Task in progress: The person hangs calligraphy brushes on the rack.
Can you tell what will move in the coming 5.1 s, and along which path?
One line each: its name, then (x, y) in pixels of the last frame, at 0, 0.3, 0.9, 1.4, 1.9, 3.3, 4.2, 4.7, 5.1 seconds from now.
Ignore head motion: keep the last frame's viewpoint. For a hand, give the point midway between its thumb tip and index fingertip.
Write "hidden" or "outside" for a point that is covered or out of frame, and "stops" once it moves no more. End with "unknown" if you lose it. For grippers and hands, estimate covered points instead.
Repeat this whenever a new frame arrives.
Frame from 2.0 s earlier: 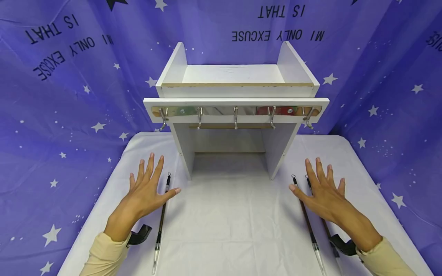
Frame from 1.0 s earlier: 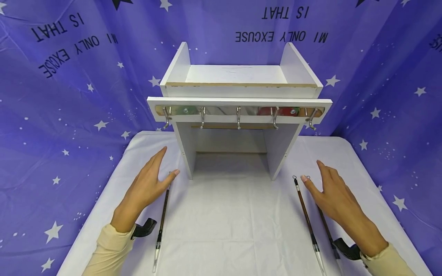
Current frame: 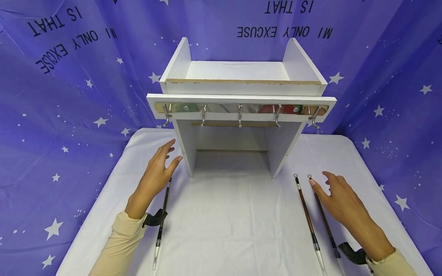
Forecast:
brown calligraphy brush with gold band: (324, 218) (324, 218) (324, 218) (324, 218) (324, 218) (324, 217) (324, 218) (327, 214) (341, 198)
right hand: (318, 178) (318, 183) (321, 189) (322, 194) (323, 202) (322, 213) (323, 213) (327, 209) (340, 192)

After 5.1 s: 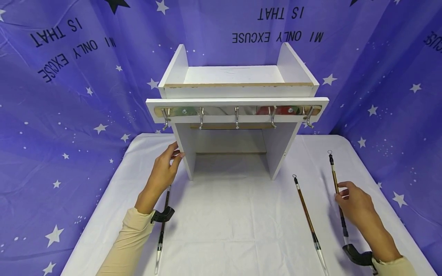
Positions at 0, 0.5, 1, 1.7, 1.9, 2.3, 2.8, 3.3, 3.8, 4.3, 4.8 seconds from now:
brown calligraphy brush with gold band: (338, 196) (342, 179) (345, 167) (335, 166) (330, 165) (315, 165) (294, 168) (281, 170) (278, 173) stops
right hand: (338, 191) (343, 175) (346, 166) (336, 166) (331, 166) (316, 168) (295, 173) (281, 175) (277, 177) stops

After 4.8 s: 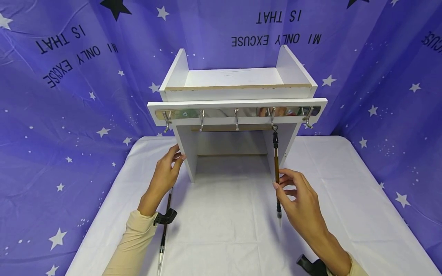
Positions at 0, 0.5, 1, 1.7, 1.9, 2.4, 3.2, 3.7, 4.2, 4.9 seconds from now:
brown calligraphy brush with gold band: (277, 176) (275, 174) (274, 171) (270, 166) (269, 163) (267, 160) (267, 159) stops
right hand: (277, 179) (275, 177) (274, 175) (270, 169) (269, 168) (267, 165) (266, 165) (267, 165) (282, 165) (309, 181)

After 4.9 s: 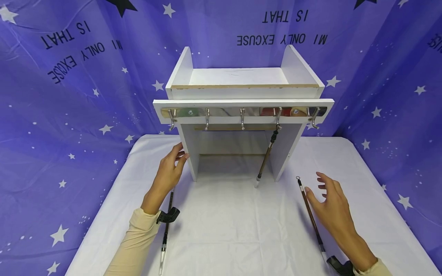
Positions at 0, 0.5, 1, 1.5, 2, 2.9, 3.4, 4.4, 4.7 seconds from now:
reddish-brown calligraphy brush with white band: (313, 222) (313, 222) (313, 222) (313, 222) (313, 221) (313, 220) (313, 219) (325, 201) (336, 187)
right hand: (312, 182) (311, 200) (310, 206) (310, 206) (311, 207) (310, 208) (310, 209) (324, 190) (338, 177)

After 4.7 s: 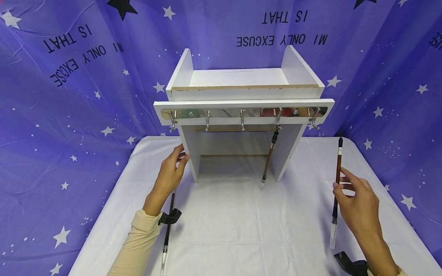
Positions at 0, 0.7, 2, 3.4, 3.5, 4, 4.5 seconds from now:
reddish-brown calligraphy brush with white band: (337, 188) (332, 175) (282, 167) (257, 177) (257, 177) (254, 178) (250, 175)
right hand: (339, 177) (336, 166) (283, 165) (256, 174) (255, 174) (252, 176) (248, 175)

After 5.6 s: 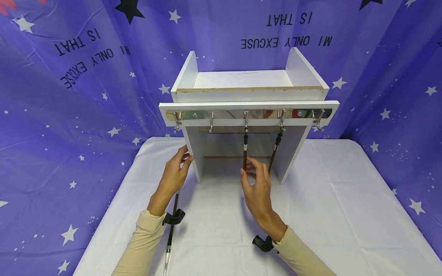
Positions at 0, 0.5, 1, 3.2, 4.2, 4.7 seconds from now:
left hand: (191, 151) (190, 151) (191, 151) (191, 151) (188, 159) (177, 177)
right hand: (243, 166) (242, 163) (243, 166) (294, 151) stops

